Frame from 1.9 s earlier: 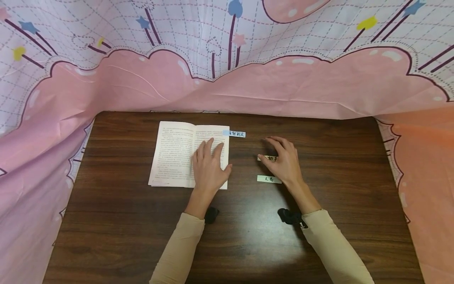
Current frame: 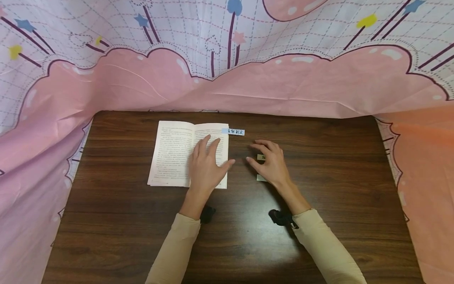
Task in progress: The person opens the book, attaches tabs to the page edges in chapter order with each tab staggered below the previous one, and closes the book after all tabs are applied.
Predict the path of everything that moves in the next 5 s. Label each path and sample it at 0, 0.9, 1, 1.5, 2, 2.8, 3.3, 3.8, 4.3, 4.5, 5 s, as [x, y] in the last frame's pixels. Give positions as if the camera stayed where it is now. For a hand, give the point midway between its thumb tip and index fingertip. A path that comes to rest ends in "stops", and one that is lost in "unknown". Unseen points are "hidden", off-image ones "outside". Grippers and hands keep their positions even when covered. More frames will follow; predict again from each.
blue index tab: [233, 132] [231, 128] [229, 126] [220, 120] [184, 115] [158, 116] [152, 131] stops
left hand: [228, 151] [223, 149] [222, 148] [213, 143] [190, 141] [174, 144] [171, 151] [175, 156] [177, 158] [179, 159] [181, 160]
right hand: [252, 152] [250, 153] [250, 153] [245, 152] [215, 159] [198, 162] [194, 165] stops

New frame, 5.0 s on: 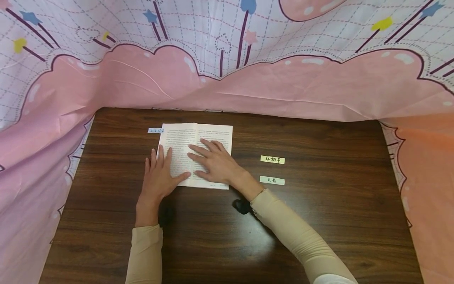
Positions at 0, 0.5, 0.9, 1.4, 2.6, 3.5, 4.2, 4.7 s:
right hand: [195, 163] [194, 152] unknown

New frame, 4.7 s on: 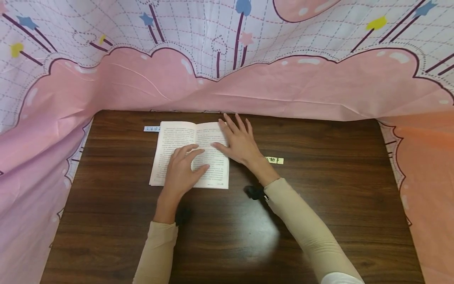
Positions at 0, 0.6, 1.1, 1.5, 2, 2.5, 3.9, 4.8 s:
left hand: [210, 158] [217, 154] [222, 150] [228, 150] [230, 150] [230, 150] [222, 147] [215, 147]

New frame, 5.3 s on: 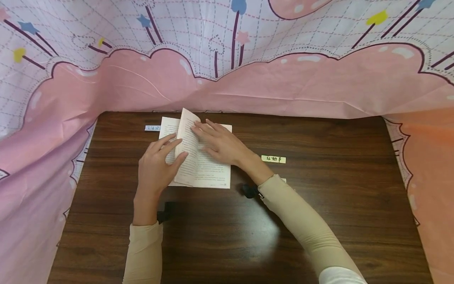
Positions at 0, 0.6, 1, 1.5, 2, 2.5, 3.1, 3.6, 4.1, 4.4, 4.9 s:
left hand: [189, 147] [176, 150] [179, 156] [181, 154] [189, 159] stops
right hand: [201, 139] [198, 146] [194, 149] [193, 148] [192, 149] [193, 148] [192, 147] [193, 139] [193, 140] [193, 144] [194, 146]

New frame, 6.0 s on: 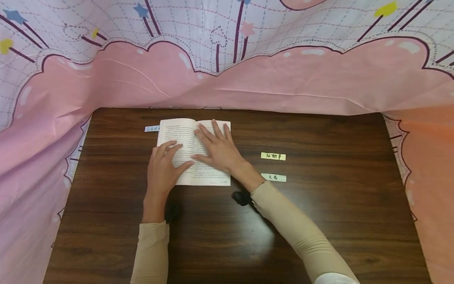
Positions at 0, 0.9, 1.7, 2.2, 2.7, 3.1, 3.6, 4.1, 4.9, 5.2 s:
left hand: [191, 154] [198, 154] [204, 153] [206, 151] [206, 149] [204, 148] [200, 145] [200, 144] [212, 148] [213, 148]

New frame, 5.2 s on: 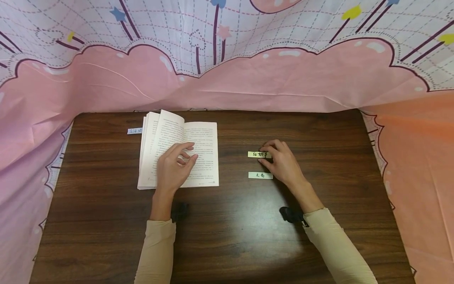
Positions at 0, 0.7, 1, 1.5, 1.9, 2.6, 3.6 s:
yellow index tab: [260, 155] [259, 155] [259, 155] [253, 152] [242, 151] [219, 157] [219, 149]
left hand: [199, 149] [200, 150] [201, 150] [200, 150] [198, 146] [210, 150] [215, 146]
right hand: [263, 156] [262, 157] [262, 156] [256, 152] [245, 151] [229, 153] [227, 147]

